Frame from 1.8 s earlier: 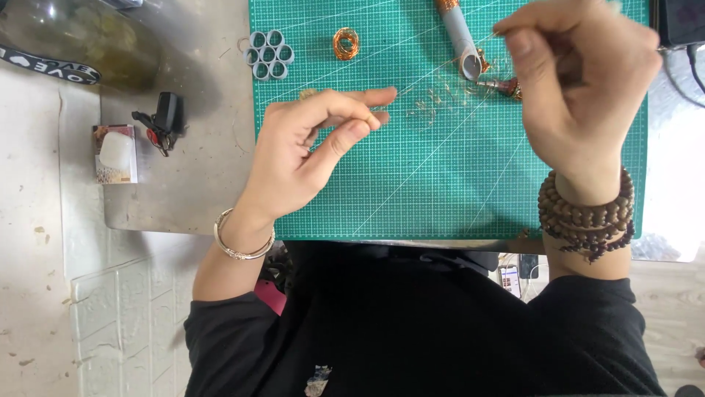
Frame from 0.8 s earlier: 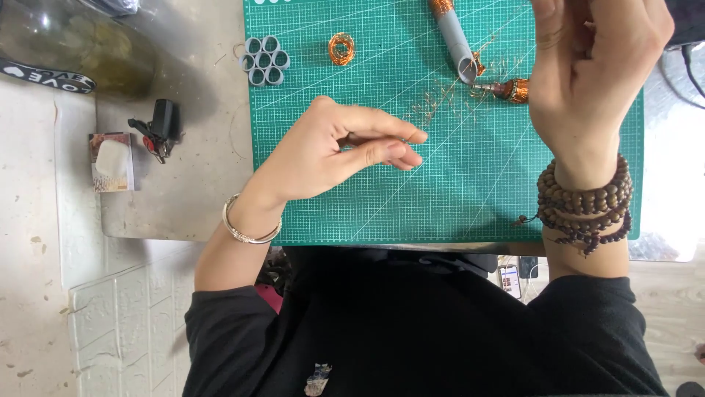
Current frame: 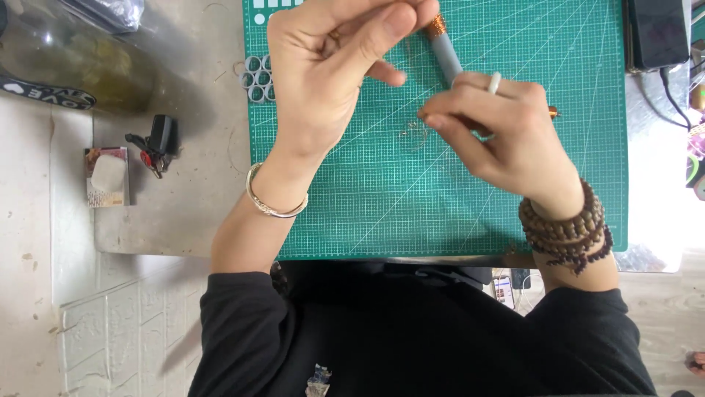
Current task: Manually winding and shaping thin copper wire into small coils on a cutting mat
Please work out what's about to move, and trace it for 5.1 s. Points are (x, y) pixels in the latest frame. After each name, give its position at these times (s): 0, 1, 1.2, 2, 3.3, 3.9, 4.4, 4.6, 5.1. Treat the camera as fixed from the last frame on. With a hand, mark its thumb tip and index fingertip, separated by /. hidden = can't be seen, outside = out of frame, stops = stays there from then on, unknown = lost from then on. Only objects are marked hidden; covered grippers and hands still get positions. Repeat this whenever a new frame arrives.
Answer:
thin copper wire strand: (414, 66) (478, 91) (448, 107) (445, 114) (413, 104) (413, 100) (440, 95) (449, 102) (449, 117)
left hand: (402, 23)/outside (444, 103)/(460, 92) (428, 84)/(440, 70) (431, 124)/(443, 118) (409, 50)/(426, 40) (411, 64)/(421, 55) (430, 100)/(449, 108) (441, 112)/(453, 123) (443, 124)/(450, 140)
right hand: (429, 116)/(425, 117) (510, 90)/(500, 100) (468, 141)/(459, 145) (444, 112)/(444, 109) (429, 159)/(427, 157) (428, 153)/(424, 148) (443, 111)/(436, 106) (451, 106)/(436, 45) (444, 109)/(416, 72)

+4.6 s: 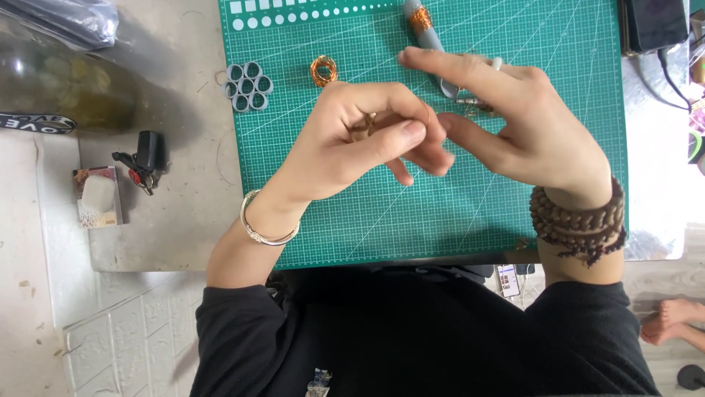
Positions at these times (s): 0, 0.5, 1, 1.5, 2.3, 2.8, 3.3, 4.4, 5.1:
thin copper wire strand: (432, 121) (434, 134) (440, 129) (437, 116) (428, 127) (419, 125) (374, 87) (430, 120) (440, 147)
left hand: (424, 133)/(438, 142) (427, 144)/(436, 159) (433, 147)/(438, 154) (435, 152)/(455, 159) (440, 166)/(474, 154) (430, 153)/(473, 157) (368, 72)/(395, 16) (419, 137)/(438, 112) (432, 169)/(462, 161)
right hand: (438, 118)/(416, 58) (430, 124)/(397, 87) (432, 123)/(422, 118) (433, 91)/(437, 93) (420, 101)/(424, 96) (411, 99)/(415, 91) (396, 128)/(390, 122) (451, 134)/(453, 130) (467, 127)/(461, 122)

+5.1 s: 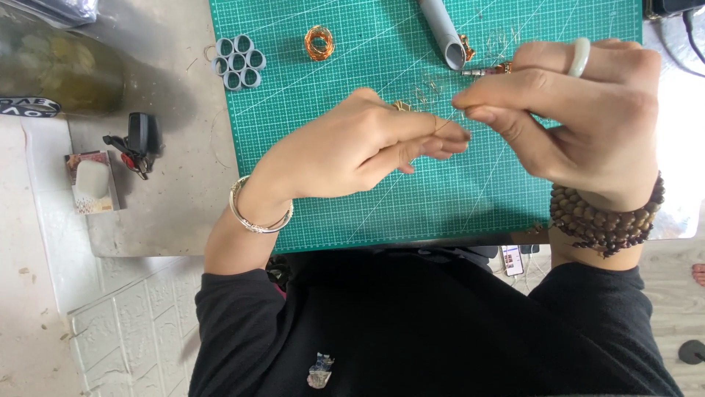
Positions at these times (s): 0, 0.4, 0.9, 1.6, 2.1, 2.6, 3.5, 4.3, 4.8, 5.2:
thin copper wire strand: (443, 124) (424, 112) (357, 27) (429, 70) (441, 92) (443, 114) (364, 33) (431, 67) (440, 94) (422, 110)
left hand: (433, 148)/(466, 139) (431, 152)/(478, 132) (378, 41)/outside (412, 95)/(457, 25) (415, 118)/(453, 97) (436, 150)/(478, 144) (365, 68)/(424, 27) (422, 95)/(460, 53) (438, 123)/(460, 111) (417, 140)/(479, 105)
right hand: (473, 101)/(466, 96) (438, 66)/(437, 82) (395, 97)/(389, 106) (462, 102)/(458, 105) (483, 89)/(471, 93) (495, 60)/(485, 56) (408, 93)/(411, 86) (479, 90)/(467, 82) (502, 72)/(486, 62) (449, 63)/(428, 74)

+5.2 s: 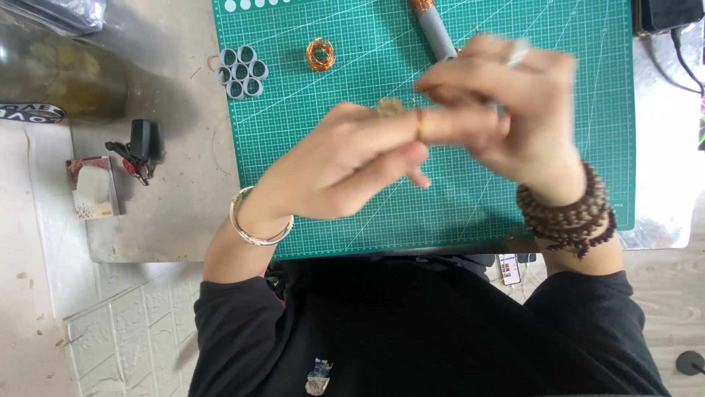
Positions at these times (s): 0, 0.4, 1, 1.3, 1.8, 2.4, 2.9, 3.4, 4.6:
thin copper wire strand: (420, 121) (372, 59) (423, 100) (426, 119) (383, 91) (392, 109) (332, 60) (350, 82) (421, 138)
left hand: (414, 151)/(474, 118) (385, 87)/(428, 14) (426, 120)/(419, 102) (427, 146)/(424, 156) (368, 115)/(414, 166) (383, 127)/(425, 179) (332, 87)/(406, 24) (331, 94)/(388, 147) (418, 157)/(423, 197)
right hand: (446, 76)/(426, 87) (406, 117)/(395, 112) (439, 106)/(446, 101) (449, 104)/(442, 98) (445, 98)/(431, 94) (415, 96)/(417, 93) (395, 112)/(384, 110) (396, 98)/(399, 108) (432, 133)/(439, 139)

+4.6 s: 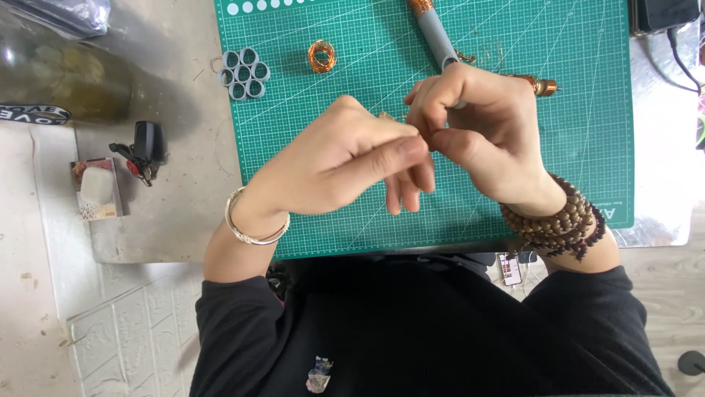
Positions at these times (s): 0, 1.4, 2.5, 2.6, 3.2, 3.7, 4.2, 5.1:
thin copper wire strand: (421, 135) (360, 144) (387, 138) (389, 131) (401, 74) (420, 114) (368, 113) (270, 47)
left hand: (418, 151)/(424, 192) (333, 163)/(348, 226) (378, 147)/(384, 202) (378, 142)/(397, 197) (407, 102)/(436, 41) (413, 131)/(412, 154) (376, 136)/(439, 151) (252, 100)/(326, 110)
right hand: (432, 130)/(438, 135) (419, 86)/(420, 90) (417, 131)/(402, 128) (419, 115)/(407, 112) (407, 125)/(406, 119) (468, 94)/(456, 93) (423, 131)/(415, 129) (402, 122)/(386, 106)

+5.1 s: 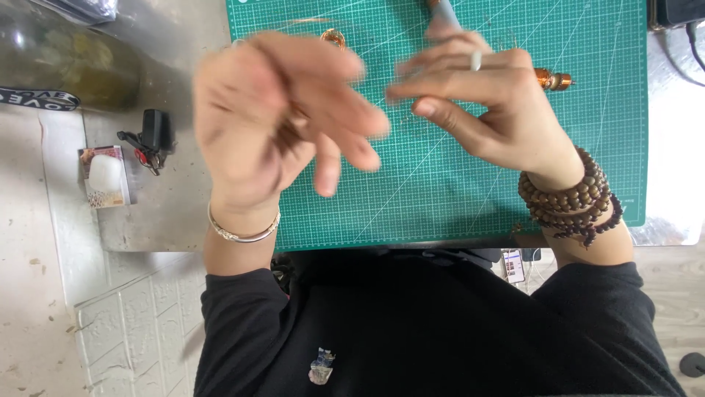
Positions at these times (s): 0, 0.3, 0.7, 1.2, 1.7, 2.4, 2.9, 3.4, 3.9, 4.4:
thin copper wire strand: (289, 26) (383, 104) (412, 106) (430, 130) (438, 121) (433, 129) (430, 122) (441, 112) (430, 114) (291, 158)
left hand: (269, 82)/(343, 94) (391, 124)/(439, 152) (418, 126)/(459, 147) (433, 149)/(469, 167) (426, 145)/(400, 188) (412, 168)/(380, 201) (401, 169)/(345, 193) (372, 196)/(316, 215) (347, 208)/(291, 227) (278, 183)/(301, 220)
right hand: (416, 112)/(400, 95) (466, 121)/(470, 68) (455, 109)/(461, 99) (462, 110)/(470, 115) (479, 76)/(486, 89) (476, 73)/(476, 83) (485, 63)/(474, 66) (523, 20)/(519, 32) outside/(534, 21) unknown

